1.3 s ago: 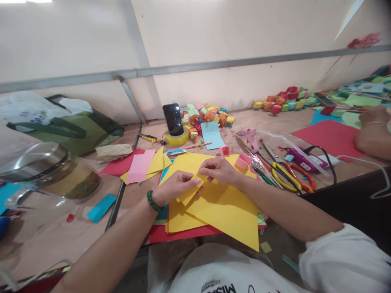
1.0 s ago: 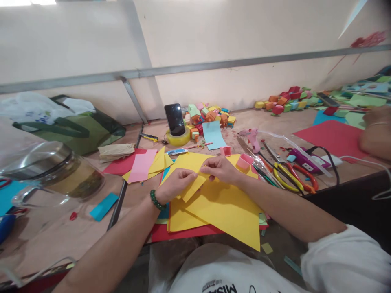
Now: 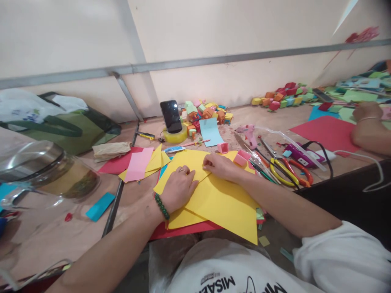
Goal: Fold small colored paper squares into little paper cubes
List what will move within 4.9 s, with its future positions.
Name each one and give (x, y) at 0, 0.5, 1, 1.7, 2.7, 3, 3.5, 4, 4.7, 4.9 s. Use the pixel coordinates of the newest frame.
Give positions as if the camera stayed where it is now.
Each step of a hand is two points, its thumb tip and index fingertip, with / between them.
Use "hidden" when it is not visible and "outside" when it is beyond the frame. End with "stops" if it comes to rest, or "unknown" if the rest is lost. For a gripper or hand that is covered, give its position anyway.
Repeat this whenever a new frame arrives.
left hand: (197, 181)/(194, 177) (198, 184)/(196, 178) (195, 185)/(196, 190) (197, 192)/(197, 195) (197, 192)/(196, 194) (197, 192)/(196, 193) (196, 192)/(196, 192) (195, 192)/(196, 191) (189, 192)/(196, 190) (189, 192)/(196, 190)
right hand: (206, 167)/(205, 167) (205, 166)/(205, 166) (205, 167)/(204, 165) (199, 170)/(208, 171) (203, 169)/(206, 169) (201, 171)/(204, 172) (197, 175)/(201, 173) (198, 173)/(200, 171) (201, 171)/(204, 170) (207, 164)/(207, 164)

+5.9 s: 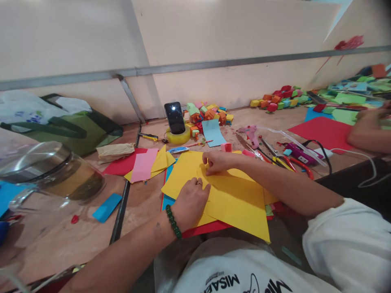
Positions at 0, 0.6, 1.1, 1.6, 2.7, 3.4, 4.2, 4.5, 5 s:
small folded yellow paper: (206, 178) (206, 175) (206, 176) (206, 179) (205, 181) (203, 181) (189, 167) (189, 163) (193, 166)
left hand: (201, 194)/(206, 189) (200, 195)/(205, 189) (200, 198)/(205, 193) (202, 201)/(205, 202) (205, 213)/(210, 204) (208, 217)/(210, 210) (193, 154)/(199, 161) (203, 163)/(198, 159) (197, 159)/(198, 159)
right hand: (207, 174)/(204, 166) (203, 168)/(203, 164) (206, 168)/(205, 166) (206, 172)/(205, 166) (193, 165)/(202, 163) (200, 173)/(201, 165) (196, 150)/(199, 151) (194, 152)/(194, 145) (195, 154)/(195, 142)

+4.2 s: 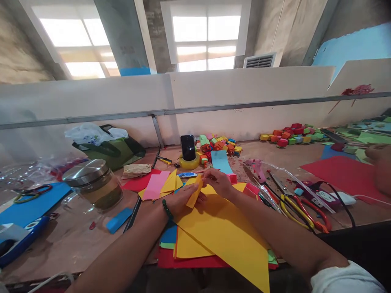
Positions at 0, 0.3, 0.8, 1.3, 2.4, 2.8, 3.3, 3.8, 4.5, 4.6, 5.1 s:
small folded yellow paper: (195, 192) (195, 188) (198, 192) (197, 183) (197, 182) (196, 179) (196, 181) (194, 181) (194, 180) (194, 182) (200, 174)
left hand: (199, 180)/(205, 188) (207, 190)/(204, 186) (202, 186)/(203, 185) (195, 179)/(197, 178) (197, 181)/(191, 172) (193, 184)/(192, 174) (197, 184)/(198, 181) (198, 184)/(200, 181) (196, 187)/(197, 182) (197, 189)/(198, 183) (186, 170)/(189, 166)
right hand: (202, 177)/(206, 178) (200, 179)/(202, 172) (201, 181)/(203, 170) (202, 180)/(202, 172) (203, 182)/(200, 174) (204, 182)/(200, 172) (206, 177)/(207, 170) (202, 183)/(202, 171) (206, 189)/(197, 177) (205, 195)/(197, 187) (206, 180)/(205, 179)

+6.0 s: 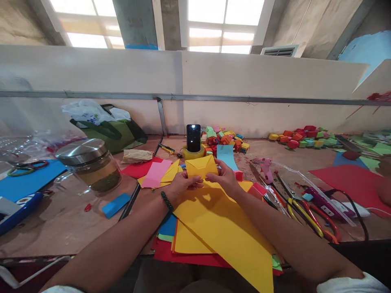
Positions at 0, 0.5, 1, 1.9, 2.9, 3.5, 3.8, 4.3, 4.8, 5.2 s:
small folded yellow paper: (201, 168) (202, 170) (202, 167) (200, 180) (203, 164) (203, 166) (203, 169) (207, 168) (203, 181) (198, 171)
left hand: (204, 176)/(200, 177) (203, 175)/(198, 176) (200, 173)/(197, 174) (196, 168)/(198, 166) (198, 173)/(199, 170) (200, 172)/(192, 167) (202, 174)/(192, 161) (199, 171)/(194, 161) (204, 180)/(202, 185) (200, 178)/(198, 173)
right hand: (205, 175)/(209, 159) (206, 180)/(207, 168) (211, 177)/(211, 170) (210, 180)/(209, 178) (210, 174)/(209, 170) (208, 170)/(215, 158) (204, 175)/(211, 157) (209, 173)/(212, 159) (208, 184)/(203, 165) (209, 182)/(199, 184)

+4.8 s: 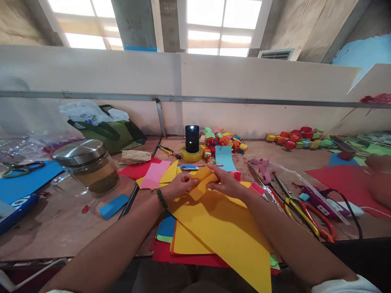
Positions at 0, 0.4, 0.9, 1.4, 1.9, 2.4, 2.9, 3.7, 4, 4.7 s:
small folded yellow paper: (202, 181) (197, 172) (202, 169) (201, 168) (202, 167) (200, 167) (199, 171) (199, 177) (199, 183) (208, 159)
left hand: (203, 181)/(201, 186) (199, 178)/(197, 174) (190, 179)/(195, 159) (200, 180)/(200, 178) (200, 174)/(197, 164) (202, 176)/(196, 167) (199, 179)/(196, 163) (201, 181)/(202, 175) (198, 178)/(201, 172) (197, 169)/(191, 163)
right hand: (207, 184)/(201, 166) (208, 182)/(197, 185) (216, 177)/(211, 179) (209, 176)/(209, 172) (207, 173)/(210, 171) (206, 175)/(211, 158) (211, 180)/(205, 169) (213, 174)/(208, 164) (208, 184)/(206, 182) (214, 165)/(216, 165)

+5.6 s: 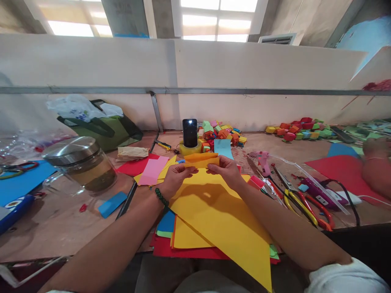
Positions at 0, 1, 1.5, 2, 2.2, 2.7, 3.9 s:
small folded yellow paper: (201, 160) (200, 166) (202, 173) (198, 162) (209, 192) (209, 195) (204, 166)
left hand: (198, 167)/(196, 169) (196, 168)/(195, 170) (203, 171)/(198, 180) (187, 162)/(188, 162) (203, 185)/(198, 188) (206, 182)/(195, 184) (201, 170)/(200, 172)
right hand: (207, 166)/(211, 163) (217, 163)/(209, 177) (210, 169)/(210, 169) (221, 160)/(224, 162) (214, 177)/(205, 170) (210, 185)/(202, 179) (207, 171)/(207, 163)

